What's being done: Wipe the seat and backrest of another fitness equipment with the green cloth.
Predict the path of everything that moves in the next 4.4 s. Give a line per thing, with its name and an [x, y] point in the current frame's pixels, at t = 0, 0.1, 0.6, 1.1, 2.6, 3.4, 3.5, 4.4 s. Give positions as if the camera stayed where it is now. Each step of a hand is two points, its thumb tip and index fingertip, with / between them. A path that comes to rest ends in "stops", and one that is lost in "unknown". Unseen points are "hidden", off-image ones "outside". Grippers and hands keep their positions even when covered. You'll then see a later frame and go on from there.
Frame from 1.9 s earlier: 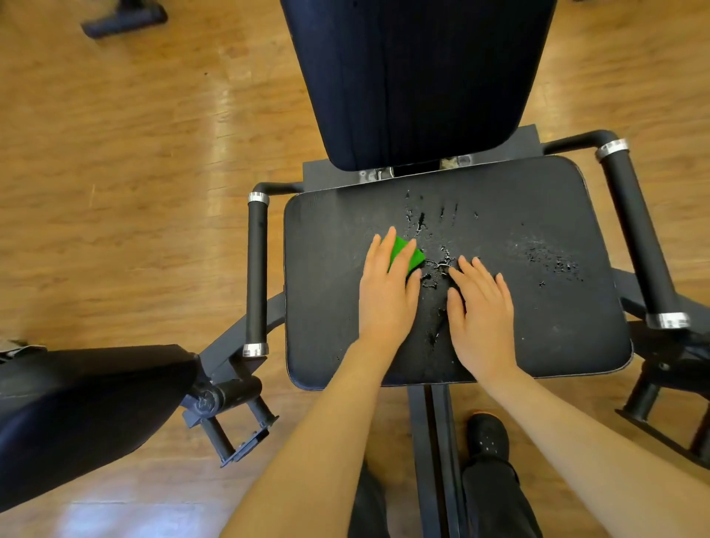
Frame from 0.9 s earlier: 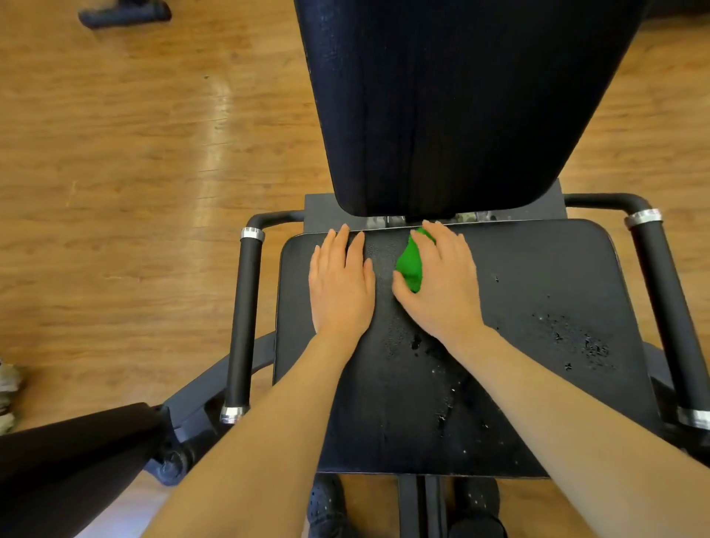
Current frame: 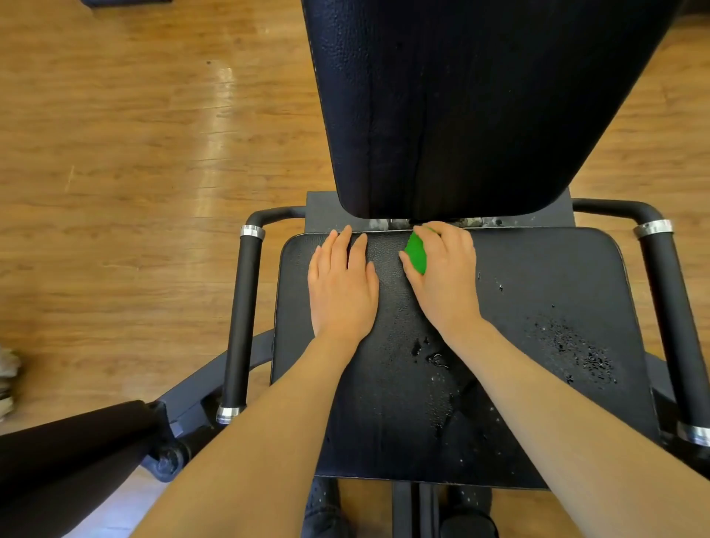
green cloth: [418, 252] [418, 253] [427, 274] [433, 285] [468, 282] [482, 301] [482, 293] [502, 256]
right hand: [403, 253]/[419, 230] [398, 253]/[418, 231] [412, 281]/[426, 253] [420, 295]/[435, 264] [453, 291]/[470, 262] [466, 310]/[483, 280] [465, 300]/[484, 270] [488, 262]/[508, 237]

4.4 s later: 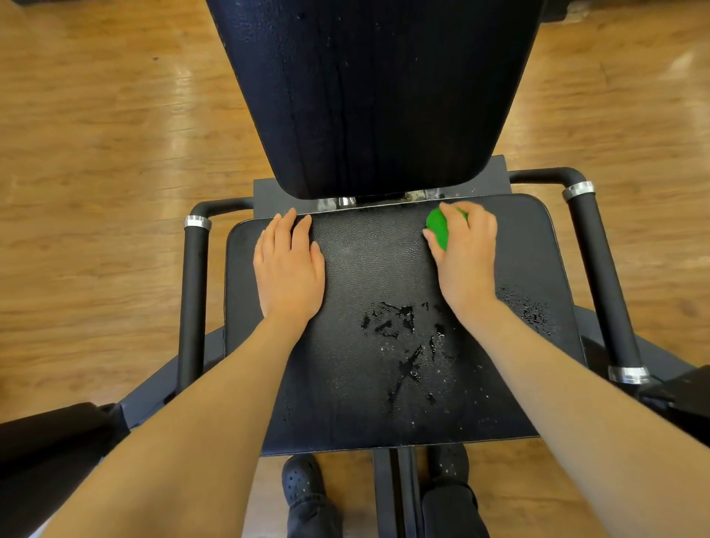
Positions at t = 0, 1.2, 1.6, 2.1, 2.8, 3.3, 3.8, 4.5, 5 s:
green cloth: [442, 226] [365, 300] [371, 331] [386, 350] [406, 343] [418, 286] [425, 334] [443, 345] [447, 314]
left hand: [311, 241]/[301, 220] [303, 318]/[294, 287] stops
right hand: [429, 233]/[446, 208] [354, 313]/[363, 285] [363, 341]/[371, 311] [378, 355]/[384, 328] [399, 348]/[407, 321] [410, 295]/[419, 266] [417, 335]/[426, 311] [435, 344]/[447, 321] [439, 317]/[449, 293]

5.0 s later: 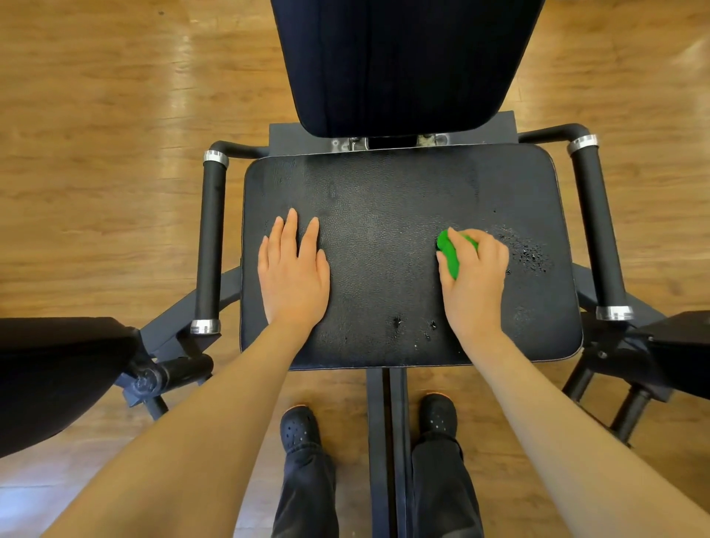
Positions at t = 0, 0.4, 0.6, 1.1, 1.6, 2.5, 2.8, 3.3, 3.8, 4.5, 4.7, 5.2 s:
green cloth: [451, 251] [447, 279] [391, 280] [375, 353] [412, 304] [425, 350] [435, 305] [449, 332] [456, 292] [512, 228] [504, 183] [467, 162]
left hand: [315, 251]/[308, 222] [319, 266]/[311, 235] [317, 295]/[314, 262] [318, 294]/[315, 262] [318, 294]/[315, 261] [318, 294]/[315, 262] [318, 295]/[314, 262] [317, 295]/[313, 263] [317, 296]/[314, 264] [421, 191]/[411, 160] [419, 193]/[409, 163] [417, 193]/[406, 165]
right hand: [444, 254]/[454, 231] [433, 279]/[448, 258] [378, 284]/[391, 257] [362, 361]/[371, 331] [406, 308]/[415, 284] [416, 354]/[426, 327] [429, 305]/[440, 283] [440, 336]/[449, 313] [451, 297]/[458, 275] [502, 233]/[511, 207] [497, 188]/[505, 164] [459, 169]/[470, 146]

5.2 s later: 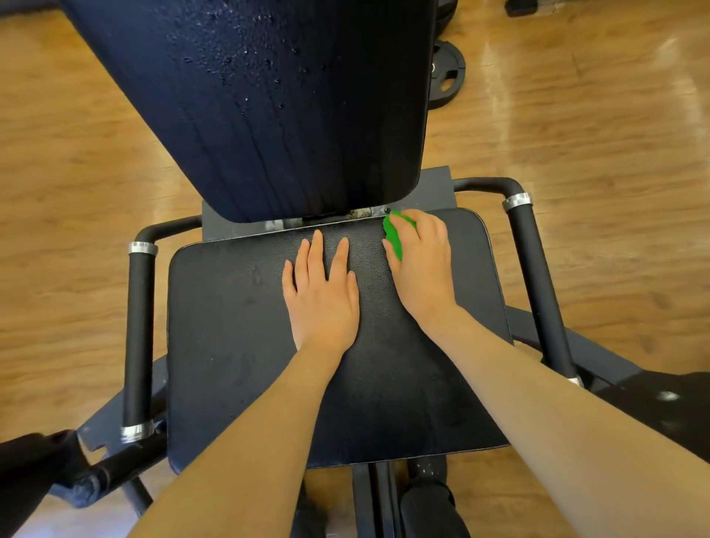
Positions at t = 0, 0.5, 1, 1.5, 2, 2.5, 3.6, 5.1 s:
green cloth: [396, 233] [408, 270] [422, 267] [432, 228] [440, 283] [442, 227] [466, 285] [432, 323]
left hand: [345, 272]/[335, 240] [346, 272]/[336, 241] [345, 271]/[335, 241] [346, 272]/[336, 241] [346, 271]/[336, 240] [345, 271]/[335, 241] [345, 272]/[334, 241] [357, 319]/[351, 283]
right hand: [388, 241]/[397, 217] [402, 275]/[408, 252] [416, 280]/[424, 250] [424, 235]/[432, 210] [429, 292]/[439, 266] [435, 230]/[443, 207] [457, 290]/[465, 264] [425, 334]/[432, 305]

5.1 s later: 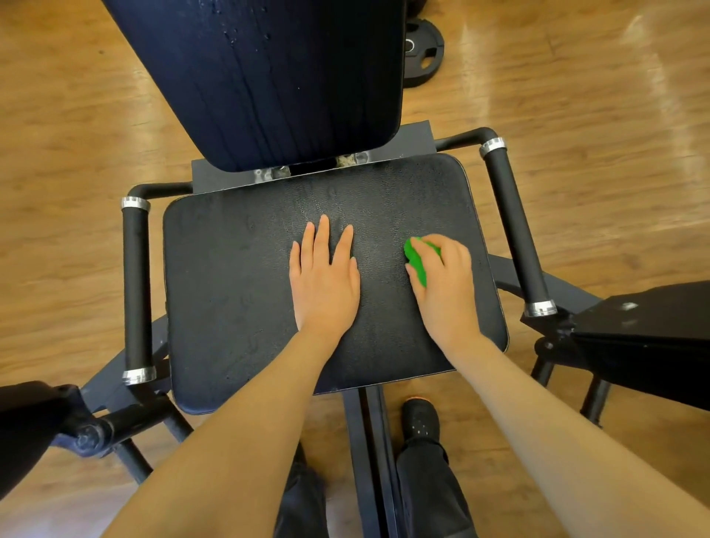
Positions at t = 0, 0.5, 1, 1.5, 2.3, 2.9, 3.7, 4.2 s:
green cloth: [418, 258] [428, 245] [438, 292] [465, 230] [418, 298] [438, 295] [456, 286] [471, 350]
left hand: [347, 257]/[341, 227] [348, 258]/[341, 228] [347, 257]/[341, 229] [347, 257]/[340, 228] [350, 282]/[342, 253] stops
right hand: [412, 269]/[417, 242] [422, 255]/[430, 227] [429, 298]/[438, 271] [458, 233]/[466, 209] [409, 308]/[416, 281] [431, 303]/[439, 276] [447, 289]/[457, 266] [463, 356]/[473, 331]

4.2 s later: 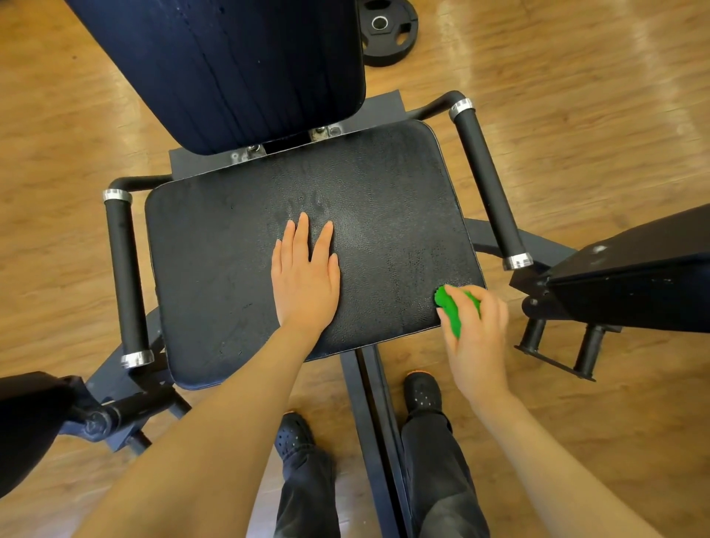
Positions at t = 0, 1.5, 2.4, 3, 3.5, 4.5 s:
green cloth: [451, 306] [453, 143] [449, 162] [451, 178] [438, 148] [466, 228]
left hand: [328, 254]/[321, 225] [393, 174]/[381, 141] [393, 173]/[378, 148] stops
right hand: [444, 312]/[452, 288] [448, 130]/[450, 124] [433, 166]/[446, 142] [445, 173]/[444, 157] [434, 143]/[435, 125] [458, 223]/[458, 201]

